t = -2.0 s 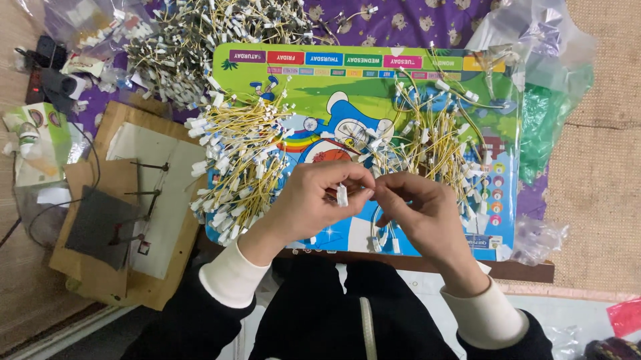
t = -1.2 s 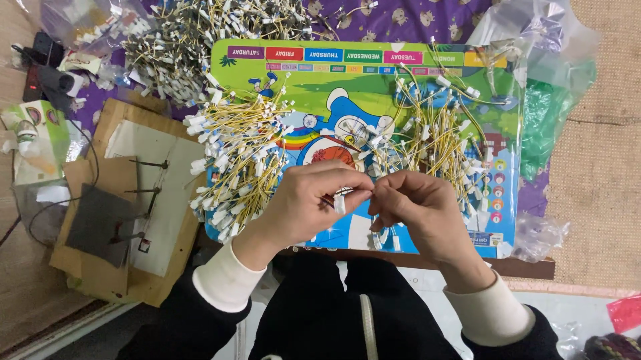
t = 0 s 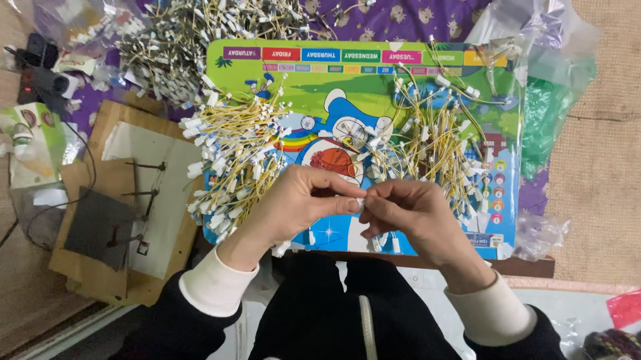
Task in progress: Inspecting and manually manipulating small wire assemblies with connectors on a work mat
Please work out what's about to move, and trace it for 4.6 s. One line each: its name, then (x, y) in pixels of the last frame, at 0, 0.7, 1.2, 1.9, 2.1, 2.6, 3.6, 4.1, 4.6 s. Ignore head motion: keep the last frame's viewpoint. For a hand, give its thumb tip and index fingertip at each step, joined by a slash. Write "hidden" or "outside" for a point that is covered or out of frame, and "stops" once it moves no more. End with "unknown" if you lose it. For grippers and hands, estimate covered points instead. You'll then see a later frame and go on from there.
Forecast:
small white connector with red and black leads: (359, 203) (295, 129) (326, 150) (335, 161) (328, 161) (321, 173) (339, 199) (330, 188) (342, 202)
yellow wire with white plug: hidden hidden (461, 172) (359, 159) (361, 161) (359, 166) (365, 178) (370, 177) (368, 183)
left hand: (363, 208)/(366, 193) (298, 144)/(294, 133) (317, 155)/(322, 157) (350, 167)/(354, 171) (354, 164)/(357, 162) (357, 167)/(359, 157) (348, 171)/(366, 172) (362, 175)/(374, 169) (353, 178)/(364, 183)
right hand: (365, 202)/(362, 206) (396, 147)/(397, 142) (473, 175)/(469, 167) (356, 163)/(349, 170) (365, 161)/(356, 166) (362, 170)/(356, 161) (371, 176)/(363, 183) stops

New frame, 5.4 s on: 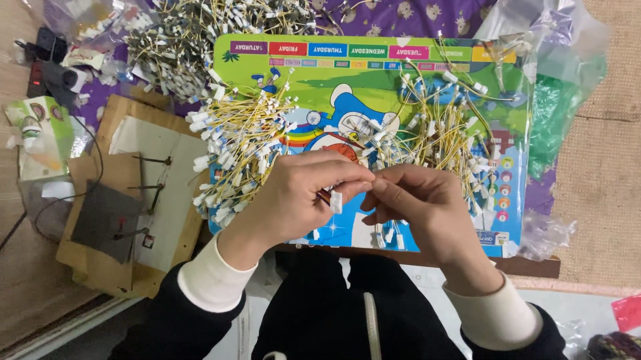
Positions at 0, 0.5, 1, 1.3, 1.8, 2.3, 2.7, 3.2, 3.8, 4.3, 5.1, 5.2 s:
small white connector with red and black leads: (335, 202) (334, 203) (334, 203) (330, 200) (331, 198) (329, 203) (330, 198) (354, 206) (359, 205) (358, 206) (294, 126) (289, 120)
yellow wire with white plug: (375, 184) (371, 186) (370, 186) (366, 185) (365, 194) (368, 200) (369, 194) (363, 202) (364, 202) (366, 202) hidden hidden
left hand: (368, 181)/(376, 182) (361, 181)/(370, 182) (362, 181)/(371, 182) (358, 182)/(368, 179) (363, 198)/(365, 190) (368, 202)/(368, 199) (362, 238)/(373, 184) (355, 210)/(362, 194) (358, 207)/(360, 194) (357, 205)/(360, 197) (279, 123)/(269, 107) (293, 133)/(289, 127)
right hand: (373, 184)/(365, 190) (371, 187)/(364, 193) (371, 187)/(364, 195) (367, 185)/(359, 190) (368, 193)/(359, 205) (370, 201)/(364, 207) (378, 193)/(368, 203) (369, 202)/(359, 210) (367, 201)/(360, 202) (372, 201)/(363, 210) (391, 116)/(388, 112) (366, 118)/(362, 117)

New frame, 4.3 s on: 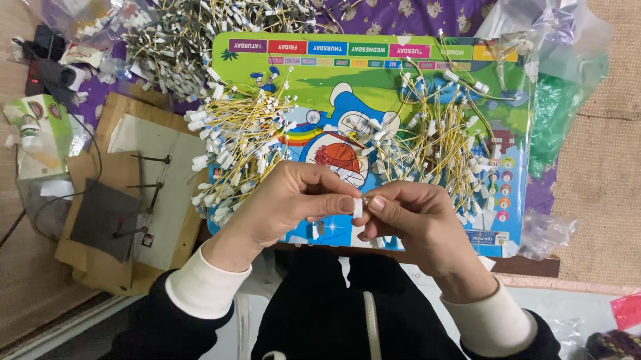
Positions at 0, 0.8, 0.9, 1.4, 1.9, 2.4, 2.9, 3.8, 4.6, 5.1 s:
small white connector with red and black leads: (358, 208) (293, 126) (288, 120) (306, 135) (321, 147) (317, 157) (321, 166) (331, 193) (332, 173) (333, 160)
yellow wire with white plug: hidden hidden hidden (375, 100) (446, 158) (375, 189) (368, 189) (364, 186) (367, 185) (362, 191)
left hand: (356, 206)/(359, 198) (278, 123)/(268, 106) (292, 132)/(288, 126) (323, 171)/(322, 167) (321, 164)/(325, 163) (313, 166)/(319, 158) (323, 172)/(324, 168) (360, 181)/(364, 179) (351, 189)/(360, 174) (360, 194)/(362, 181)
right hand: (371, 203)/(362, 212) (391, 116)/(388, 111) (365, 118)/(362, 116) (367, 109)/(365, 99) (449, 146)/(449, 140) (377, 181)/(378, 182) (370, 183)/(370, 189) (368, 184)/(368, 165) (372, 184)/(369, 189) (360, 188)/(357, 193)

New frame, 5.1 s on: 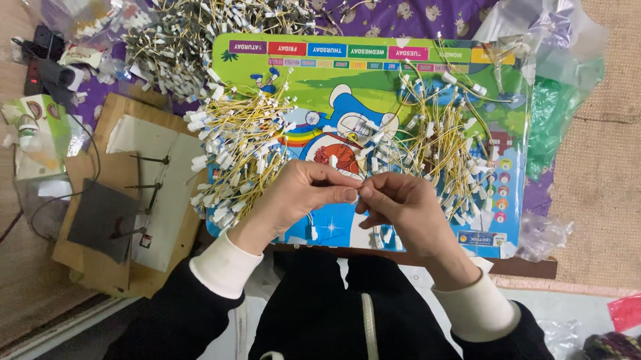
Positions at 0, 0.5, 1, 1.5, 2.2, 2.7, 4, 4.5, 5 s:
small white connector with red and black leads: (333, 161) (315, 138) (302, 120) (322, 147) (327, 151) (322, 143) (355, 181) (367, 179) (372, 178)
yellow wire with white plug: (361, 192) (273, 117) hidden hidden hidden hidden hidden hidden hidden
yellow wire with white plug: hidden hidden hidden hidden (472, 116) (459, 129) (390, 170) (387, 166) (376, 174)
left hand: (359, 195)/(361, 182) (278, 115)/(275, 110) (303, 127)/(307, 117) (323, 153)/(326, 148) (328, 157)/(331, 151) (331, 153)/(339, 149) (382, 169)/(388, 159) (368, 176)/(385, 159) (373, 178)/(377, 163)
right hand: (359, 189)/(356, 194) (450, 126)/(451, 122) (443, 115)/(447, 111) (470, 89)/(466, 88) (481, 119)/(467, 107) (463, 129)/(462, 123) (390, 162)/(381, 178) (384, 172)/(374, 177) (377, 167)/(367, 176)

